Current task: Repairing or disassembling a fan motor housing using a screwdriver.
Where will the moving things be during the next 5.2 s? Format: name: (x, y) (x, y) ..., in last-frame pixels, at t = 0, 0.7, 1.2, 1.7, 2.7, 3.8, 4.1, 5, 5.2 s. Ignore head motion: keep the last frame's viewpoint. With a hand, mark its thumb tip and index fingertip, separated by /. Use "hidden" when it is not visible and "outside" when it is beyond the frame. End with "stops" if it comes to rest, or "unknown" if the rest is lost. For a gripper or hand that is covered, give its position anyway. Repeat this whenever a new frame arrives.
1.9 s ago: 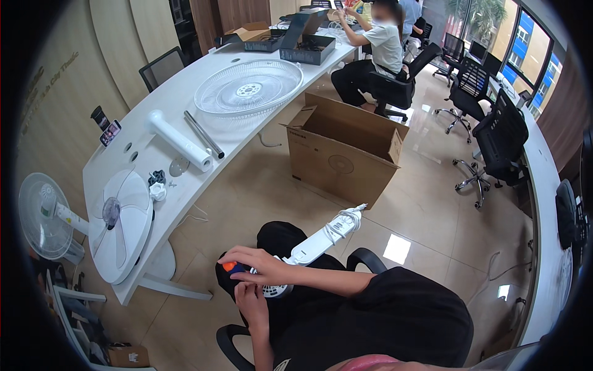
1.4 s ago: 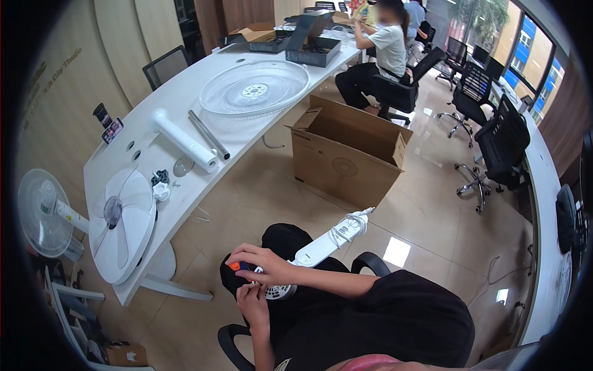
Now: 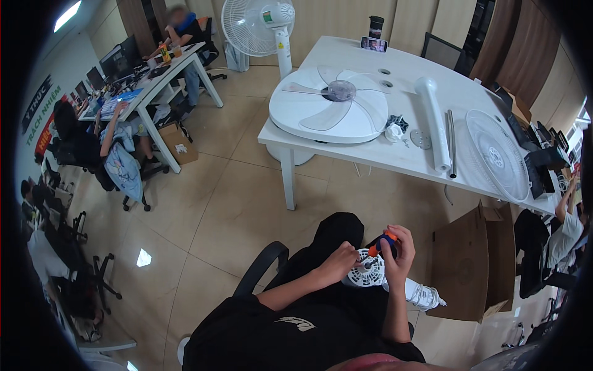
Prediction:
left hand: (360, 266)/(355, 259) (353, 267)/(348, 260) (352, 264)/(349, 257) (352, 267)/(349, 260) (348, 266)/(350, 259) stops
right hand: (383, 242)/(388, 230) (379, 244)/(387, 232) (376, 242)/(384, 231) (378, 246)/(386, 235) (374, 245)/(383, 234) (379, 242)/(384, 227) (379, 242)/(381, 228) (373, 242)/(378, 228) (371, 241)/(377, 222)

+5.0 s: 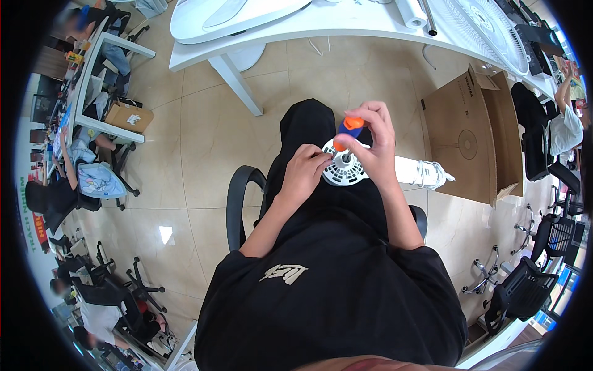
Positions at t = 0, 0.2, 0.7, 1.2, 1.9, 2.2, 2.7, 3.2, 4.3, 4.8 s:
orange and blue screwdriver: (346, 136) (341, 133) (342, 133) (339, 127) (352, 128) (356, 129) (363, 124) (366, 129) (354, 127) (349, 130)
right hand: (347, 130)/(347, 111) (342, 131)/(342, 106) (331, 138)/(338, 114) (336, 131)/(338, 103) (349, 133)/(355, 101) (354, 131)/(361, 100) (361, 125)/(372, 96) (367, 128)/(378, 99) (352, 131)/(363, 100) (342, 134)/(355, 106)

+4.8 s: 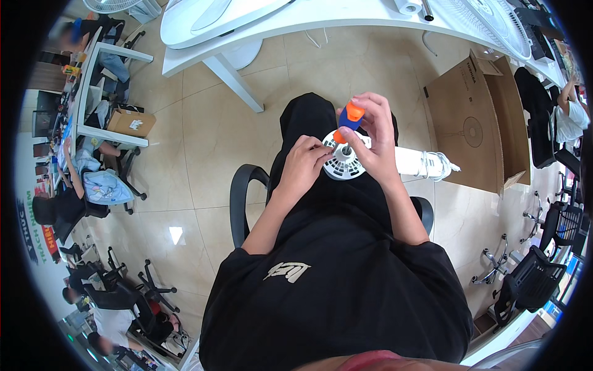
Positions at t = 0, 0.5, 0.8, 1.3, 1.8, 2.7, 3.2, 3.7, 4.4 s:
orange and blue screwdriver: (347, 125) (344, 128) (343, 125) (344, 120) (359, 112) (385, 97) (364, 85) (366, 94) (386, 132)
white fan motor housing with neck and cord: (363, 159) (364, 160) (364, 161) (365, 160) (371, 158) (377, 158) stops
small metal screw: hidden hidden hidden hidden (331, 151) hidden hidden outside hidden
right hand: (340, 129)/(352, 100) (339, 131)/(341, 107) (340, 131)/(342, 96) (343, 119)/(344, 89) (365, 111)/(373, 75) (390, 95)/(408, 70) (365, 78)/(378, 56) (367, 88)/(379, 65) (383, 134)/(403, 107)

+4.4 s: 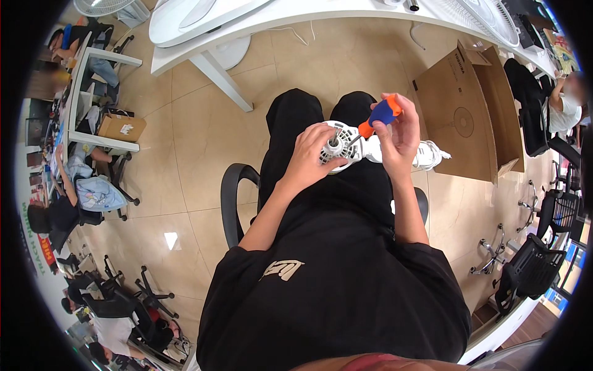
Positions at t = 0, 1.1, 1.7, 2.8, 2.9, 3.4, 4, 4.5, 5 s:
orange and blue screwdriver: (375, 121) (360, 117) (358, 123) (355, 128) (354, 128) (357, 127) (351, 128) (354, 129) (348, 135)
left hand: (344, 160)/(337, 134) (351, 151)/(337, 140) (354, 147)/(342, 139) (352, 150)/(342, 138) (351, 149)/(341, 140) stops
right hand: (373, 123)/(391, 95) (349, 119)/(365, 96) (349, 122)/(361, 107) (345, 132)/(349, 115) (346, 130)/(351, 112) (355, 127)/(358, 114) (352, 125)/(352, 111) (351, 127)/(358, 113) (346, 129)/(347, 118)

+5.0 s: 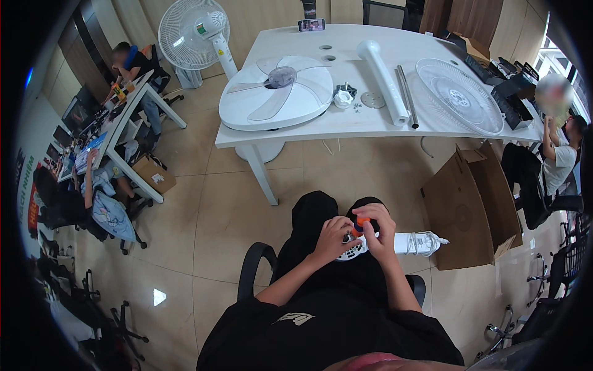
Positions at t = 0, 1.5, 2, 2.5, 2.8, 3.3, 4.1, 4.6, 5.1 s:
orange and blue screwdriver: (359, 227) (360, 224) (363, 223) (361, 221) (358, 222) (368, 223) (404, 237) (384, 227) (361, 222)
white fan motor housing with neck and cord: (364, 244) (366, 247) (367, 246) (367, 245) (382, 243) (391, 249) (407, 274) (398, 256) (388, 242)
left hand: (359, 242)/(351, 232) (359, 243)/(353, 230) (360, 243)/(352, 234) (361, 244)/(353, 234) (348, 245)/(343, 229) (357, 243)/(354, 228) (376, 256)/(383, 242) (362, 248)/(366, 233) (353, 243)/(349, 231)
right hand: (359, 223)/(360, 214) (356, 227)/(361, 213) (361, 223)/(364, 209) (363, 222)/(363, 210) (345, 226)/(351, 212) (358, 223)/(364, 210) (393, 237)/(402, 223) (375, 230)/(382, 214) (354, 226)/(360, 209)

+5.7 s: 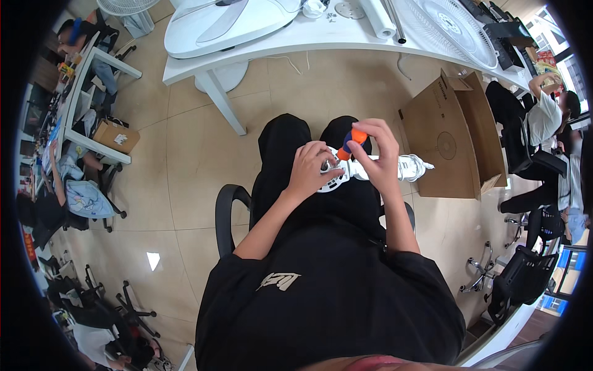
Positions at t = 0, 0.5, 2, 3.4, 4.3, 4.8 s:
orange and blue screwdriver: (349, 147) (351, 147) (332, 146) (335, 146) (325, 148) (331, 147)
left hand: (342, 172)/(331, 165) (340, 174)/(333, 165) (324, 172)/(321, 158) (324, 169)/(319, 154) (329, 167)/(327, 150) (327, 167)/(323, 155)
right hand: (349, 145)/(355, 128) (353, 149)/(353, 129) (322, 151)/(325, 132) (321, 153)/(325, 133) (316, 156)/(317, 132) (323, 154)/(324, 130)

